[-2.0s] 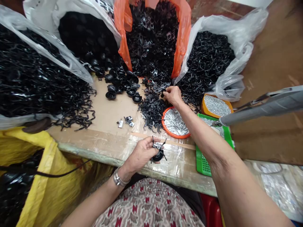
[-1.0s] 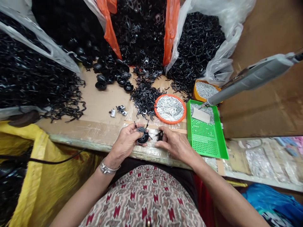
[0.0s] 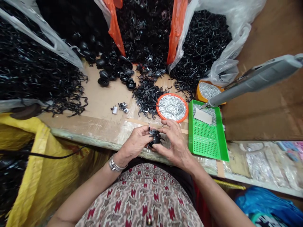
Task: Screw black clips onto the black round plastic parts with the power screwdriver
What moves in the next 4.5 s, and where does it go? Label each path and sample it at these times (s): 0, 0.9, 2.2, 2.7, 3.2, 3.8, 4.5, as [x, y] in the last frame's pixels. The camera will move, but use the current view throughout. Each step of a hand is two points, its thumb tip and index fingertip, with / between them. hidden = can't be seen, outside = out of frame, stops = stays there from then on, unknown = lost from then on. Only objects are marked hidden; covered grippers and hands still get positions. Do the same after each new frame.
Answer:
grey power screwdriver: [256, 78] [256, 78] [256, 78] [254, 82] [292, 134] [282, 143] outside
black round plastic part with legs: [152, 138] [153, 138] [160, 138] [164, 143] [175, 150] stops
black plastic clip cover: [156, 135] [155, 135] [160, 135] [164, 141] [174, 145] stops
left hand: [156, 138]/[158, 132] [159, 142]/[163, 134] [164, 142]/[161, 128] [168, 149]/[168, 135] [181, 151]/[176, 145] stops
right hand: [154, 144]/[156, 131] [155, 145]/[155, 132] [232, 116]/[256, 104] [220, 89]/[223, 87] [237, 122]/[239, 125] [236, 128]/[236, 132] [244, 127]/[246, 130]

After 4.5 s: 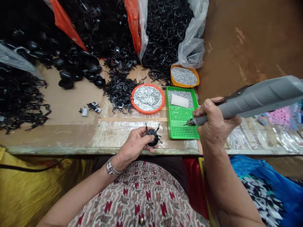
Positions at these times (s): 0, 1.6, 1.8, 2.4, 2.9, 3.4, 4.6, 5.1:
grey power screwdriver: [253, 101] [201, 119] [216, 105] [242, 113] [238, 113] [251, 107] hidden [176, 109]
right hand: [206, 100]/[208, 103] [150, 135]/[157, 128] [167, 118]/[172, 113] [203, 108]/[207, 110] [203, 107]/[207, 111] [206, 103]/[211, 108] unknown

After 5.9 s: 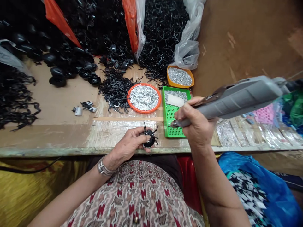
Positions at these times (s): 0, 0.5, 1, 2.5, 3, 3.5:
grey power screwdriver: [230, 102] [227, 110] [228, 111] [206, 117] [192, 119] [188, 114]
black round plastic part with legs: [149, 139] [149, 136] [148, 136] [145, 134] [142, 135] [139, 135]
right hand: [181, 105]/[187, 104] [196, 106]/[198, 109] [196, 107]/[199, 111] [156, 120]/[164, 117] [136, 139]/[147, 134] [132, 142]/[146, 137]

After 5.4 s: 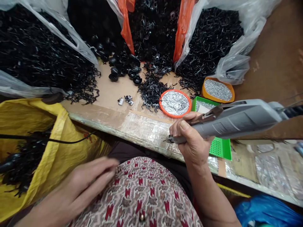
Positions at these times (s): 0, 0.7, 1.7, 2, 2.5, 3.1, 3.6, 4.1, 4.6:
grey power screwdriver: [232, 121] [228, 109] [234, 96] [247, 87] [246, 86] [246, 64] stops
small white and black gearbox: [121, 101] [121, 101] [121, 101] hidden hidden hidden [148, 123] [150, 124] [154, 123]
small white and black gearbox: [128, 98] [128, 98] [128, 98] [128, 98] [132, 102] [138, 107] stops
thin metal pin: hidden hidden hidden hidden hidden hidden hidden [178, 108] [160, 120]
left hand: [118, 171]/[126, 158] [169, 133]/[174, 143] [143, 107]/[144, 102] [132, 100]/[128, 97] [141, 114]/[145, 116] [144, 118]/[144, 114] [149, 127]/[151, 128] [150, 126]/[154, 123] [154, 124]/[156, 121]
right hand: [179, 122]/[185, 118] [180, 122]/[187, 119] [195, 103]/[201, 102] [205, 102]/[219, 97] [204, 111]/[238, 98] [175, 110]/[175, 108] [175, 109]/[173, 111] [176, 109]/[176, 112] [164, 120]/[163, 122]

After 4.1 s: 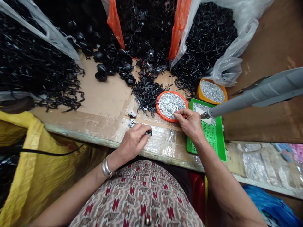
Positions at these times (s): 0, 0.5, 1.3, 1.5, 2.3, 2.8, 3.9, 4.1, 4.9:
small white and black gearbox: [149, 132] [153, 132] [155, 134] [155, 134] [154, 135] [154, 131] [154, 132] [153, 131] [151, 126]
thin metal pin: [176, 113] [160, 129] [159, 130] [159, 130] [157, 131] hidden hidden hidden hidden
left hand: [148, 135]/[152, 130] [154, 133]/[155, 129] [155, 135]/[158, 130] [155, 134]/[158, 130] [156, 135]/[157, 129] [156, 137]/[152, 129] [156, 136]/[158, 129] [154, 133]/[157, 129] [151, 127]/[154, 122]
right hand: [175, 113]/[175, 116] [164, 128]/[163, 131] [163, 130]/[162, 131] [162, 130]/[161, 132] [158, 131]/[156, 132] [157, 135]/[157, 130] [157, 131]/[158, 129] [158, 132]/[160, 130] [157, 128]/[157, 126]

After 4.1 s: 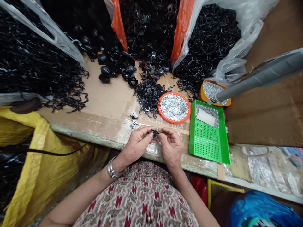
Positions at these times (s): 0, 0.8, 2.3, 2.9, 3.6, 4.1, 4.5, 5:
small white and black gearbox: [155, 132] [155, 127] [156, 131] [148, 132] [139, 129] [140, 130] [142, 130] [150, 130]
thin black plastic leg clip: hidden hidden hidden hidden [147, 119] [151, 126] [154, 126] [153, 132]
left hand: [155, 134]/[159, 131] [153, 128]/[156, 123] [146, 127]/[149, 126] [150, 138]/[156, 130] [141, 131]/[144, 124] [144, 133]/[147, 126] [147, 134]/[149, 125] [152, 136]/[154, 126]
right hand: [159, 133]/[161, 131] [158, 130]/[158, 128] [161, 130]/[162, 129] [150, 133]/[149, 133] [150, 120]/[151, 125] [153, 128]/[153, 127] [158, 129]/[155, 131] [156, 137]/[152, 137]

